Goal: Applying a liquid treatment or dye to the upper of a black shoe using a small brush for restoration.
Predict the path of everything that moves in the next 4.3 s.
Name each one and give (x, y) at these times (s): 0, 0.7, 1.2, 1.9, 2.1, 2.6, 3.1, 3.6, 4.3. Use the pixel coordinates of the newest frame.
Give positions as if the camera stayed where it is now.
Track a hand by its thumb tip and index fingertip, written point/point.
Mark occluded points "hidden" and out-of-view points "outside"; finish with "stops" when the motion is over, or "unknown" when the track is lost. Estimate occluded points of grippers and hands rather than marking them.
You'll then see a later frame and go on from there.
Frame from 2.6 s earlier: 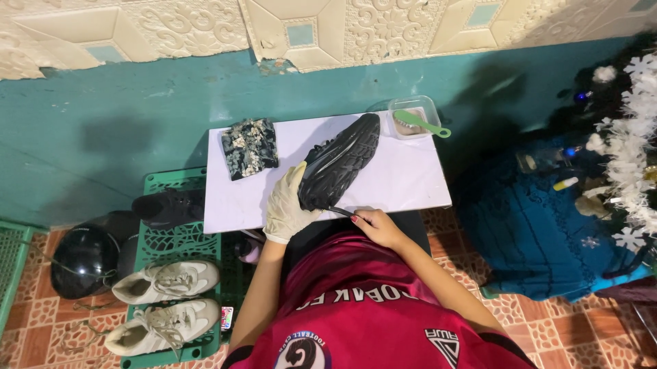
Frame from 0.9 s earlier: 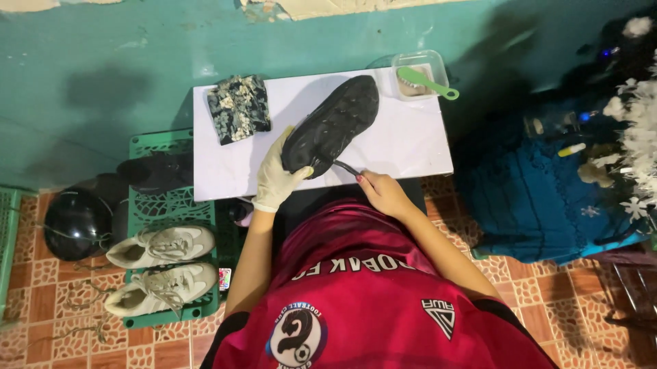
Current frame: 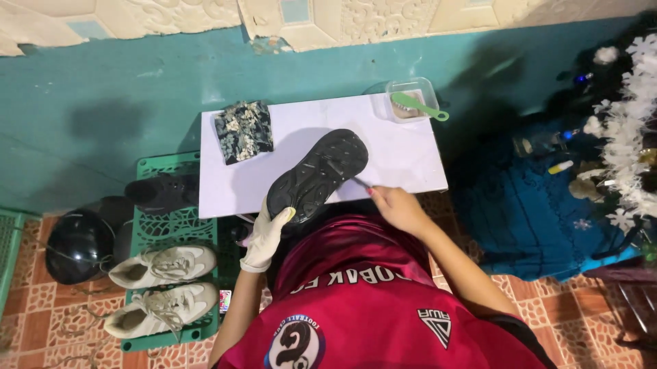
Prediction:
small black toothbrush: (360, 182) (413, 120) (416, 101) (358, 166) (353, 166) (358, 159) (374, 175) (379, 159) (380, 162)
left hand: (298, 205)/(289, 192) (294, 203)/(288, 195) (286, 204)/(282, 195) (286, 207)/(282, 196) (279, 207)/(276, 198) (278, 201)/(278, 195) (286, 199)/(283, 194) (270, 197)/(274, 197) (273, 205)/(276, 199)
right hand: (371, 191)/(371, 203) (430, 135)/(425, 126) (431, 117)/(424, 105) (374, 182)/(362, 168) (367, 183)/(355, 170) (371, 171)/(360, 157) (387, 177)/(372, 172) (396, 173)/(393, 171) (394, 168)/(389, 176)

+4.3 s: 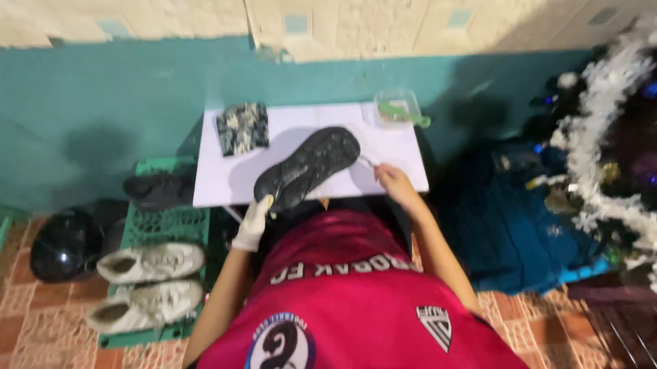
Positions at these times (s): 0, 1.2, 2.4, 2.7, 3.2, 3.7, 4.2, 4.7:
small black toothbrush: (366, 162) (347, 169) (349, 181) (343, 177) (343, 178) (346, 179) (357, 167) (363, 163)
left hand: (264, 197)/(267, 194) (271, 193)/(271, 191) (317, 215)/(329, 184) (317, 213)/(273, 164) (288, 189)/(268, 161) (293, 192)/(271, 167) (290, 198)/(270, 173) (287, 200)/(271, 176)
right hand: (379, 168)/(374, 176) (357, 175)/(354, 185) (359, 177)/(359, 191) (354, 180)/(351, 189) (355, 182)/(355, 193) (360, 183)/(356, 191) (370, 174)/(365, 181) (375, 168)/(372, 181)

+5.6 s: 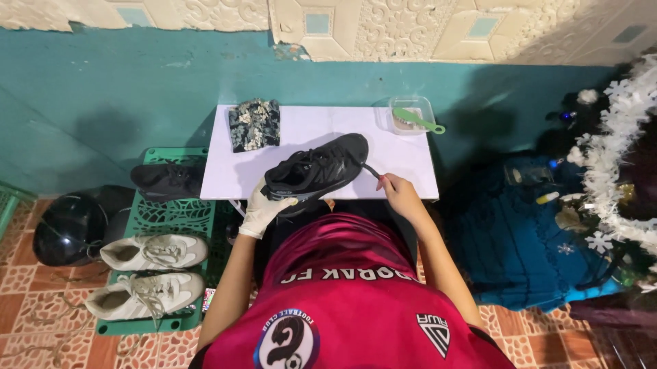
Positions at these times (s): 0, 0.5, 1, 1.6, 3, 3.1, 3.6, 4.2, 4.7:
right hand: (383, 176)/(377, 183) (380, 176)/(371, 181) (383, 176)/(369, 158) stops

